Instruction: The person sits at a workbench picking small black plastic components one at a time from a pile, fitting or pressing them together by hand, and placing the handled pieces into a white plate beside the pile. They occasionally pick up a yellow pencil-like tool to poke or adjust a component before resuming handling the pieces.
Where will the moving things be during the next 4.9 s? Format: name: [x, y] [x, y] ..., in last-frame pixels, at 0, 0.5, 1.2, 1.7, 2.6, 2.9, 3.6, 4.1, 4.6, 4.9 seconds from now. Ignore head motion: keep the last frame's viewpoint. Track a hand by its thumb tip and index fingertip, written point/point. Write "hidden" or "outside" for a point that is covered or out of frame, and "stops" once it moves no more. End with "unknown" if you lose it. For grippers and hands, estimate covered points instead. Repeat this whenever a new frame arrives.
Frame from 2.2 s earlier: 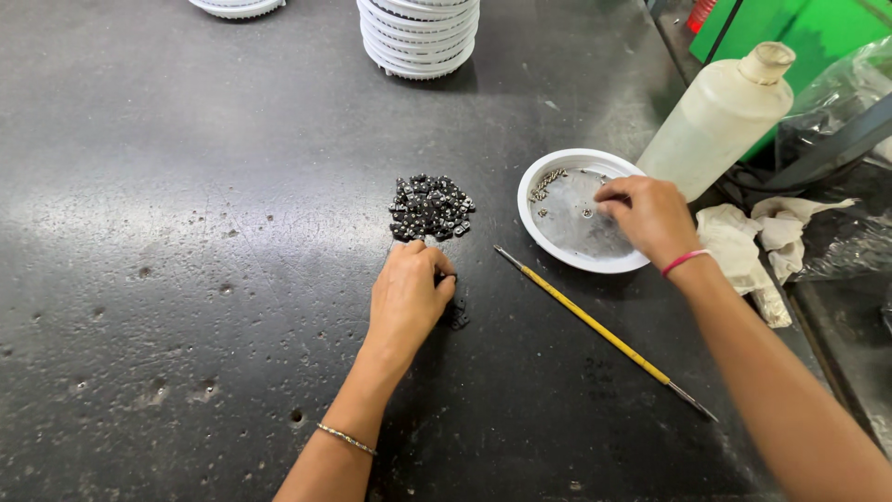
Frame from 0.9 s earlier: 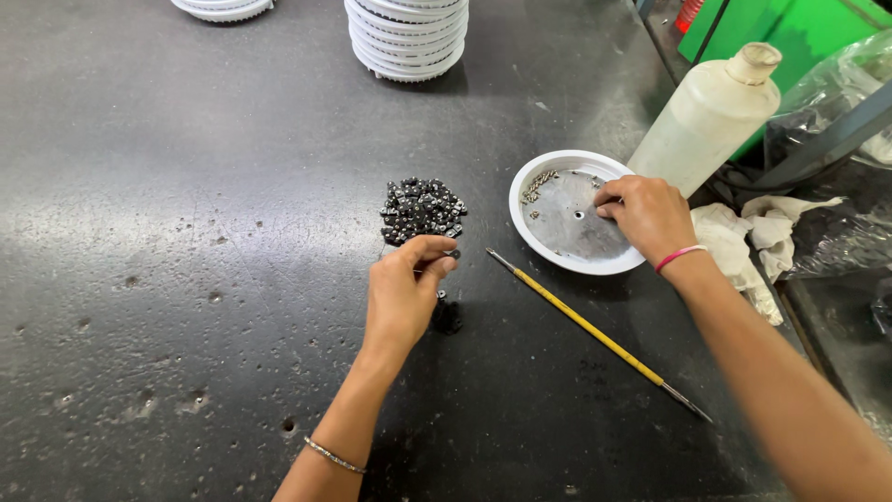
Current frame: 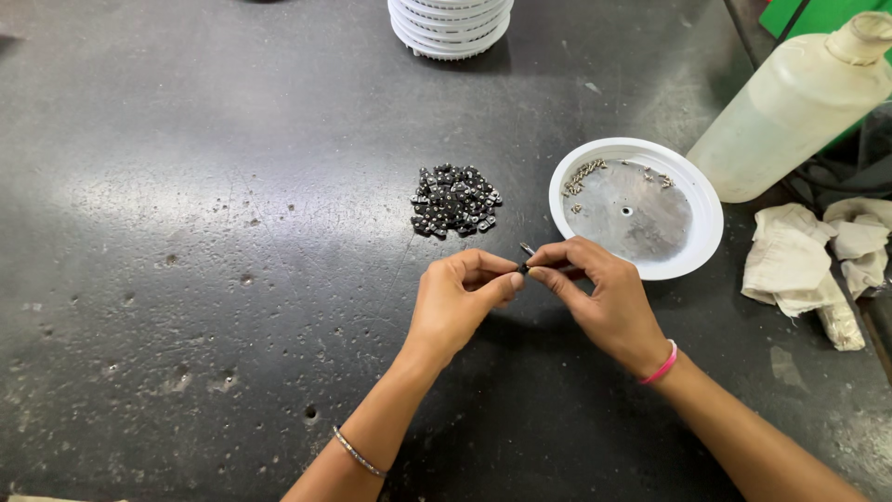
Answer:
small black plastic component: [523, 269] [528, 276] [528, 266] [490, 224] [518, 260] [529, 275] [538, 285] [538, 288] hidden hidden
left hand: [516, 278]/[513, 273] [523, 286]/[518, 279] [519, 277]/[517, 265] [482, 238]/[481, 230] [515, 269]/[513, 262] [523, 284]/[522, 277] [528, 295]/[529, 285] [526, 294]/[528, 283] [431, 214]/[429, 188] [444, 257]/[442, 245]
right hand: [539, 274]/[537, 259] [540, 279]/[539, 267] [553, 264]/[543, 252] [573, 205]/[565, 195] [553, 269]/[547, 258] [547, 283]/[546, 275] [552, 289]/[540, 273] [554, 290]/[541, 272] [563, 263]/[557, 248] [572, 257]/[563, 247]

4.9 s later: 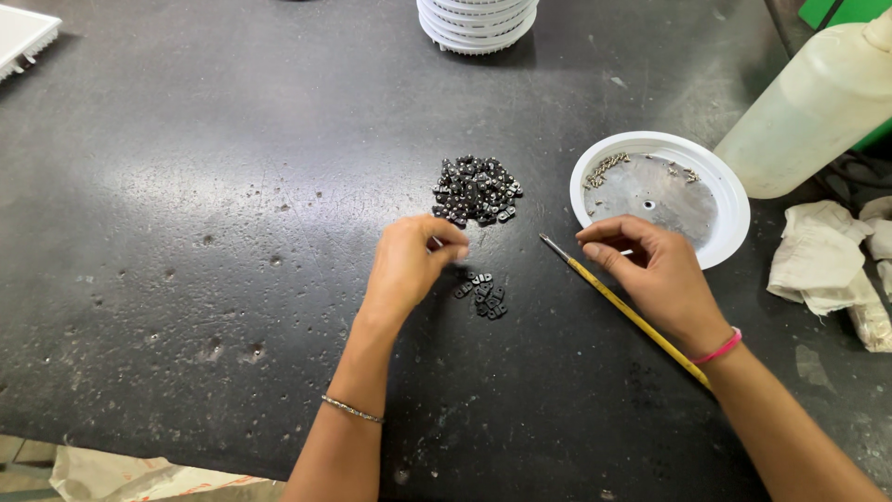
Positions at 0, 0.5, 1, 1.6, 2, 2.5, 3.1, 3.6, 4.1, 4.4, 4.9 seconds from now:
small black plastic component: hidden [470, 257] [515, 253] [541, 263] [550, 270] [561, 272] [559, 271] [555, 269] [560, 270] stops
left hand: [464, 248]/[462, 236] [464, 255]/[459, 248] [509, 263]/[505, 253] [533, 271]/[529, 262] [544, 281]/[538, 273] [556, 283]/[550, 276] [553, 282]/[549, 276] [549, 278]/[546, 272] [553, 283]/[552, 274] stops
right hand: [592, 251]/[583, 241] [636, 228]/[626, 216] [626, 249]/[618, 240] [574, 268]/[564, 260] [567, 275]/[563, 268] [576, 275]/[572, 266] [581, 273]/[568, 263] [564, 275]/[569, 272] [566, 273]/[572, 274] stops

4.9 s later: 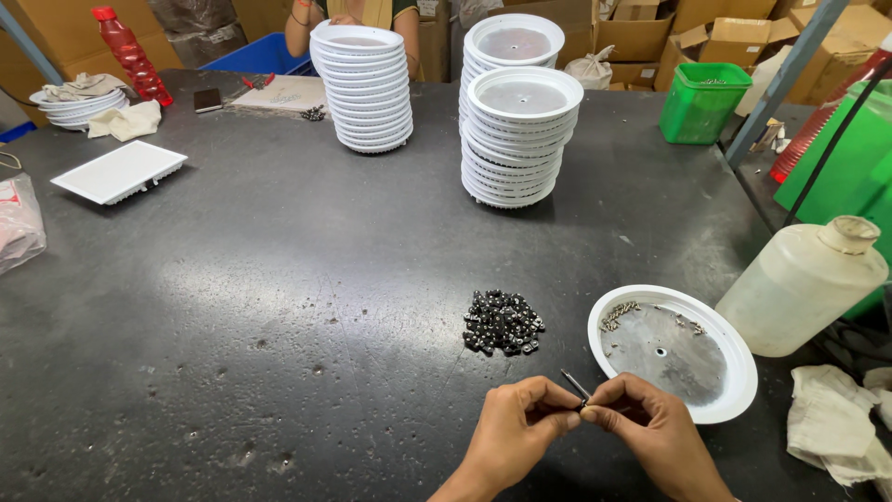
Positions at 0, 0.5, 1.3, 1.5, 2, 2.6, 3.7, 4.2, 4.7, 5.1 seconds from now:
small black plastic component: [581, 406] [579, 407] [572, 401] [569, 399] [570, 419] [577, 425] [554, 386] [557, 385] [574, 393] [576, 399]
left hand: [575, 417]/[574, 407] [570, 414]/[570, 407] [562, 406]/[560, 399] [560, 405]/[559, 400] [564, 421]/[564, 413] [567, 434]/[570, 422] [546, 382]/[549, 375] [551, 394]/[554, 382] [567, 405]/[565, 400] [570, 413]/[569, 404]
right hand: [590, 414]/[595, 407] [590, 415]/[593, 407] [592, 414]/[594, 408] [591, 419]/[594, 409] [589, 422]/[591, 414] [592, 429]/[582, 420] [609, 362]/[601, 348] [616, 355]/[616, 347] [590, 399]/[589, 392] [587, 404]/[587, 398]

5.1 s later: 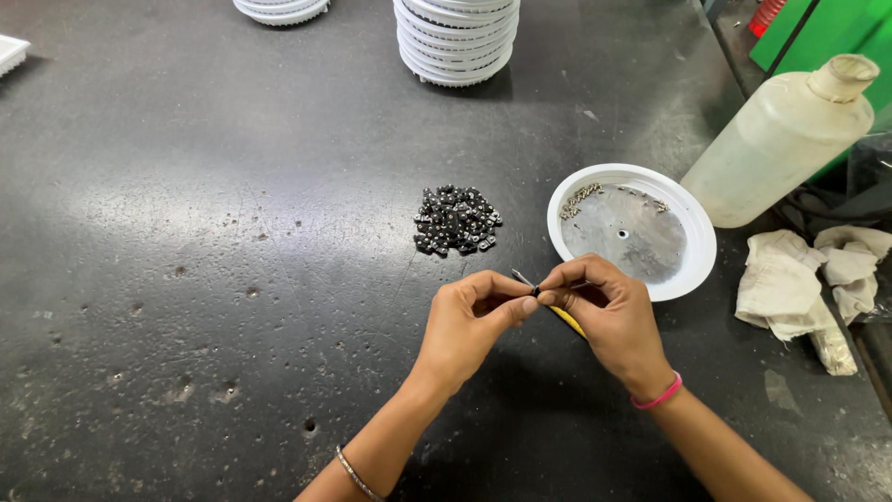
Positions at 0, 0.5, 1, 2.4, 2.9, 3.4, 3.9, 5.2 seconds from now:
small black plastic component: [537, 291] [538, 302] [537, 292] [427, 234] hidden hidden hidden hidden
left hand: [531, 306]/[530, 297] [527, 311]/[528, 304] [528, 301]/[525, 293] [422, 232]/[421, 217] [465, 306]/[462, 293] [461, 315]/[456, 302] [480, 276]/[479, 257] [481, 284]/[481, 269]
right hand: [548, 295]/[548, 289] [558, 308]/[540, 295] [546, 304]/[539, 286] [537, 297]/[535, 287] [606, 242]/[606, 234] [593, 267]/[583, 255] [610, 248]/[605, 243] [598, 269]/[598, 264]

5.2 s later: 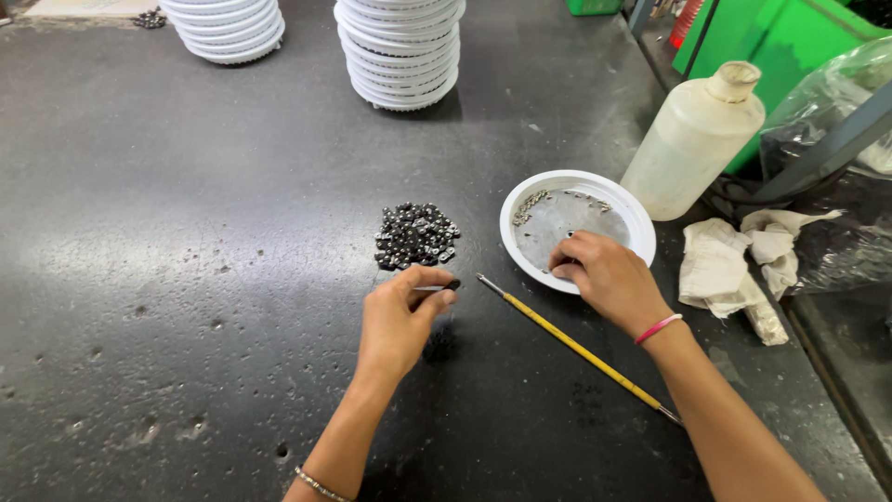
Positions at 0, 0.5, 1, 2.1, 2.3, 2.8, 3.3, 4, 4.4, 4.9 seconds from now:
small black plastic component: [454, 284] [478, 293] [490, 299] [493, 294] [467, 269] [458, 259] [457, 250] [464, 253] [467, 263] [462, 264]
left hand: [449, 296]/[448, 281] [473, 301]/[470, 295] [485, 308]/[480, 304] [486, 301]/[485, 293] [459, 272]/[460, 269] [446, 252]/[448, 248] [453, 257]/[459, 242] [462, 261]/[466, 244] [464, 270]/[469, 258] [460, 274]/[463, 262]
right hand: [559, 271]/[559, 266] [516, 284]/[510, 274] [506, 302]/[502, 295] [503, 301]/[493, 288] [534, 260]/[520, 248] [600, 189]/[585, 177] [558, 200]/[550, 184] [531, 203]/[536, 201] [544, 216]/[548, 209] [537, 214]/[536, 202]

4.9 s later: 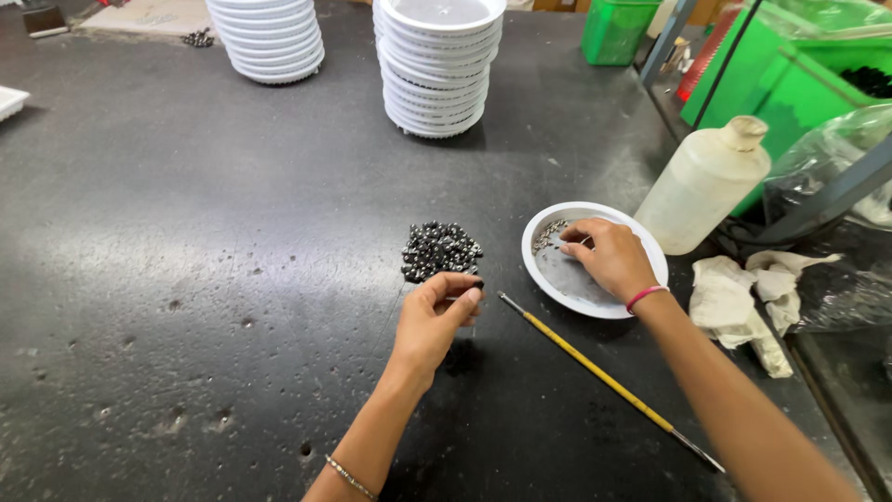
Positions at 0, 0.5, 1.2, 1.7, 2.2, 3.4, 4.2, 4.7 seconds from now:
small black plastic component: [478, 284] [484, 284] [508, 326] [509, 335] [515, 342] hidden hidden hidden
small black plastic component: hidden hidden hidden hidden hidden [430, 349] [455, 280] [495, 290]
left hand: [476, 294]/[480, 283] [482, 293]/[482, 284] [500, 331]/[500, 332] [506, 344]/[502, 341] [512, 351]/[507, 345] [425, 356]/[417, 341] [453, 286]/[449, 271] [492, 302]/[489, 292]
right hand: [553, 242]/[552, 230] [546, 234]/[549, 228] [533, 326]/[527, 321] [526, 337]/[522, 329] [539, 343]/[520, 334] [555, 296]/[552, 285] [538, 256]/[538, 249] [552, 266]/[545, 260]

